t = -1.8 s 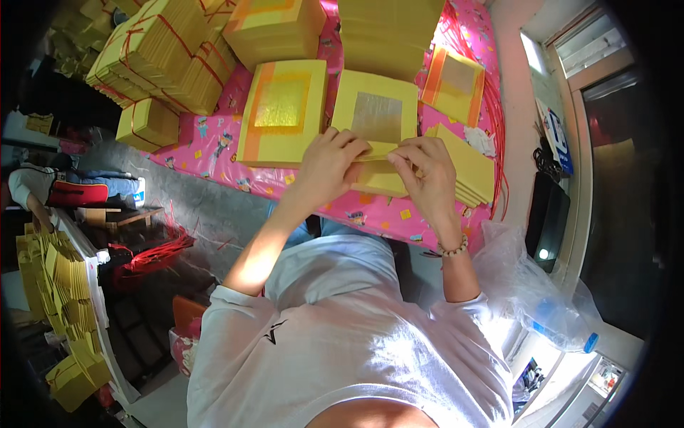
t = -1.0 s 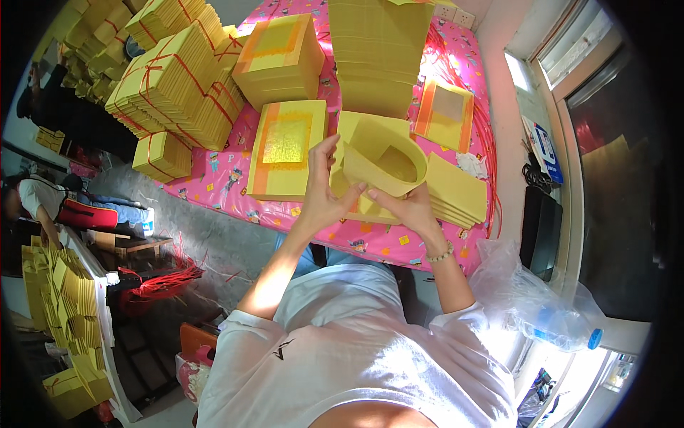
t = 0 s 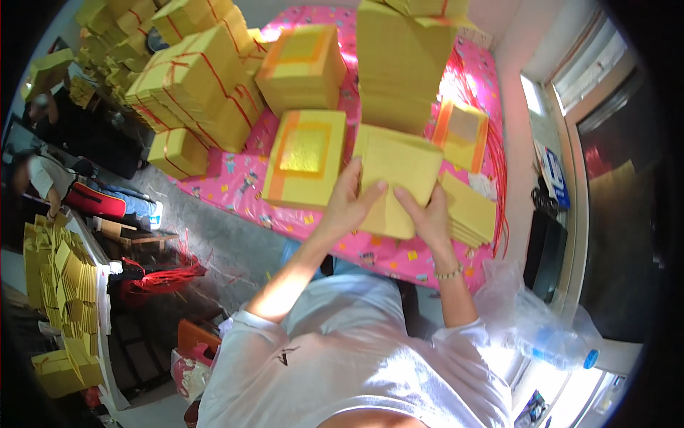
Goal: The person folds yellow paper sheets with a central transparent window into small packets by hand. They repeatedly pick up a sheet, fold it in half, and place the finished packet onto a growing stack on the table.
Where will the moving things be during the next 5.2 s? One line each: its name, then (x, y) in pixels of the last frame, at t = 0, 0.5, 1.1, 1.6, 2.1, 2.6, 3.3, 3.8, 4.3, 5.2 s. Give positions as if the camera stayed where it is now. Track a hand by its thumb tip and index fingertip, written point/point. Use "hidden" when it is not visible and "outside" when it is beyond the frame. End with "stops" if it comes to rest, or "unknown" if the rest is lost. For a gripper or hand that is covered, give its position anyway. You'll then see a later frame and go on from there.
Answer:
yellow paper sheets with silver square: (398, 180) (386, 178) (387, 186) (388, 180) (392, 178) (380, 187) (376, 207) (391, 208) (405, 194) (419, 203)
left hand: (387, 183)/(382, 158) (376, 180)/(370, 156) (376, 190)/(370, 169) (382, 161)/(383, 152) (383, 164)/(379, 149) (366, 183)/(357, 162) (366, 194)/(364, 173) (384, 193)/(383, 172) (400, 179)/(398, 161) (418, 187)/(419, 168)
right hand: (398, 189)/(407, 169) (391, 184)/(399, 160) (388, 195)/(392, 178) (397, 162)/(392, 157) (398, 167)/(398, 156) (389, 186)/(386, 173) (404, 175)/(401, 177) (414, 201)/(406, 202) (417, 208)/(409, 209) (428, 239)/(425, 239)

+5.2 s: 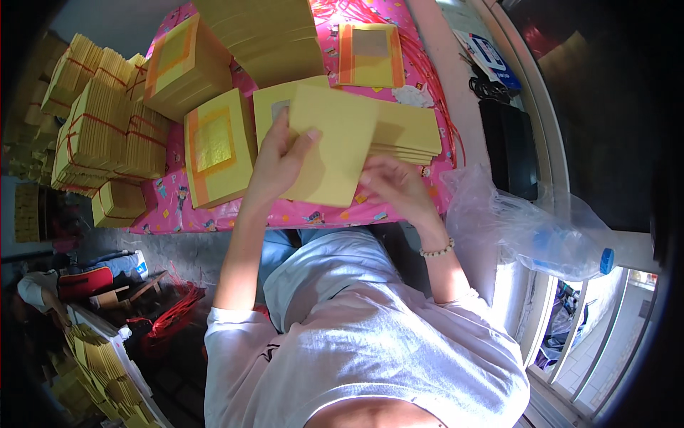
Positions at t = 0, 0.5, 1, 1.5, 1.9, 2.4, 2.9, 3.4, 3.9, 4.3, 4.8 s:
yellow paper sheets with silver square: (329, 146) (368, 140) (400, 117) (393, 124) (391, 127) (391, 117) stops
yellow paper sheets with silver square: (278, 116) (278, 116) (278, 116) (278, 116) (278, 116) (278, 116) (278, 137) stops
left hand: (320, 129)/(316, 109) (364, 135)/(361, 113) (372, 100)/(361, 85) (368, 114)/(359, 92) (352, 138)/(348, 119) (291, 194)/(288, 174) (286, 192)/(281, 181) stops
right hand: (362, 177)/(361, 178) (413, 141)/(409, 135) (426, 139)/(434, 140) (402, 135)/(413, 120) (394, 142)/(400, 128) (333, 188)/(329, 169) (329, 176)/(330, 171) (328, 172)/(330, 170) (328, 173)/(330, 170) stops

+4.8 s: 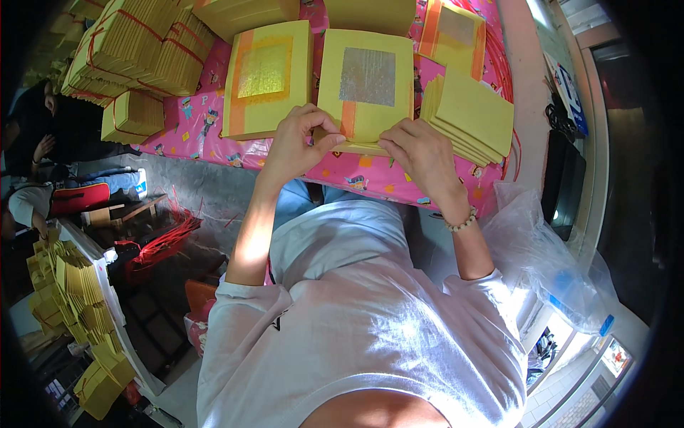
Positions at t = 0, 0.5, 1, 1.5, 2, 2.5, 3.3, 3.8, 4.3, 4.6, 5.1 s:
yellow paper sheets with silver square: (367, 86) (368, 85) (368, 71) (377, 88) (378, 97) (388, 104) (383, 94) (385, 93) (388, 93) (389, 104) (389, 112)
left hand: (338, 140)/(331, 134) (352, 140)/(343, 127) (337, 106)/(340, 90) (354, 136)/(359, 116) (363, 122)/(338, 62) (372, 107)/(364, 73) (377, 83)/(377, 68) (379, 80)/(375, 74) (377, 89)/(365, 57) (371, 106)/(357, 71) (373, 106)/(362, 73)
right hand: (387, 145)/(391, 140) (389, 144)/(392, 136) (394, 117)/(424, 80) (370, 138)/(395, 74) (377, 135)/(390, 88) (392, 119)/(397, 87) (398, 86)/(394, 72) (400, 82)/(394, 71) (401, 88)/(398, 71) (397, 112)/(404, 84) (406, 103)/(401, 85)

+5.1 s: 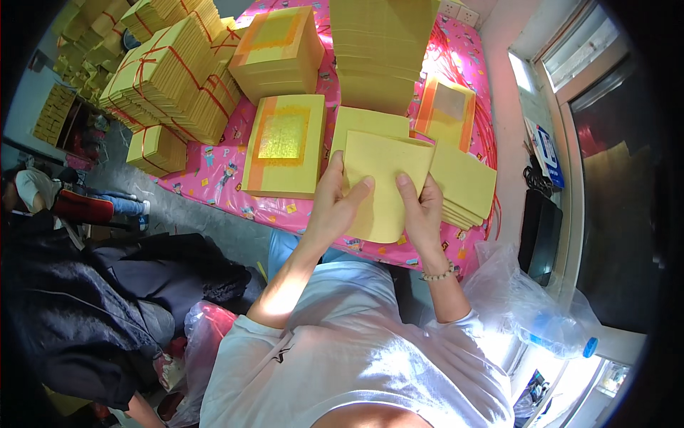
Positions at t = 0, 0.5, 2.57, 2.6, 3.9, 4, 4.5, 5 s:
yellow paper sheets with silver square: (385, 184) (384, 190) (380, 182) (379, 182) (396, 224) (419, 208) (462, 179) (455, 185)
left hand: (372, 178)/(366, 151) (371, 181)/(365, 154) (367, 168)/(364, 147) (366, 168)/(362, 147) (384, 216)/(389, 190) (396, 200)/(400, 176) (444, 154)/(434, 131) (435, 171)/(427, 145)
right hand: (399, 177)/(396, 161) (405, 173)/(396, 163) (388, 203)/(382, 198) (388, 204)/(382, 199) (429, 218)/(429, 215) (452, 211)/(452, 208) (485, 201)/(495, 198) (480, 203)/(491, 196)

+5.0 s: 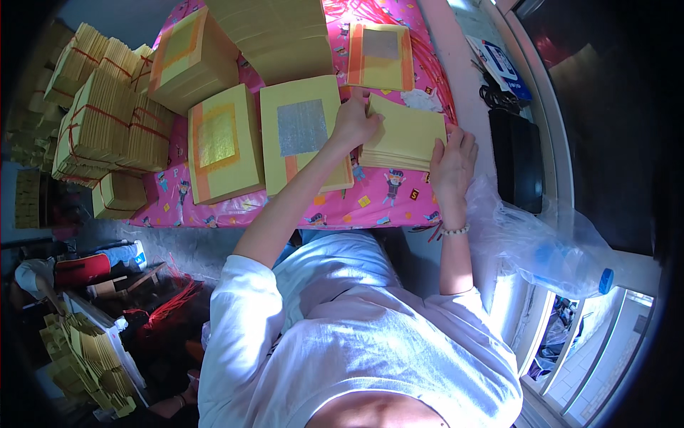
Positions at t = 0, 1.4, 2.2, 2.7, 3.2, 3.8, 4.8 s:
yellow paper sheets with silver square: (302, 131) (302, 131) (298, 136) (298, 136) (296, 131) (311, 136) (323, 147)
left hand: (382, 119)/(366, 96) (288, 196)/(287, 177) (287, 185)/(283, 183) (287, 185)/(282, 183) (291, 173)/(293, 160) (292, 184)/(295, 163) (302, 150)/(298, 126)
right hand: (440, 139)/(451, 129) (329, 188)/(326, 173) (325, 178)/(327, 174) (325, 177)/(328, 174) (322, 166)/(321, 157) (309, 183)/(322, 127) (327, 156)/(330, 133)

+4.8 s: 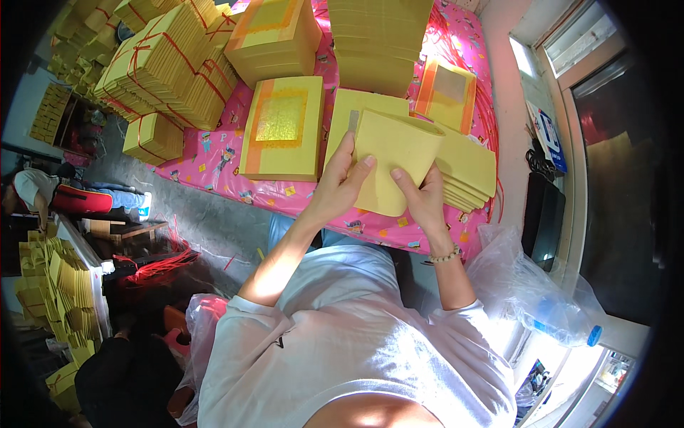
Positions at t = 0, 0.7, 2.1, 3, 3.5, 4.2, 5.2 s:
yellow paper sheets with silver square: (393, 160) (382, 146) (388, 148) (391, 154) (380, 166) (358, 163) (360, 160)
left hand: (375, 157)/(376, 135) (366, 141)/(369, 123) (376, 132)/(379, 123) (371, 147)/(359, 133) (364, 151)/(364, 129) (347, 151)/(349, 128) (346, 144)/(346, 125)
right hand: (392, 170)/(399, 150) (383, 153)/(397, 128) (406, 134)/(398, 127) (409, 140)/(400, 130) (409, 141)/(404, 131) (379, 162)/(376, 162) (390, 192)/(387, 192)

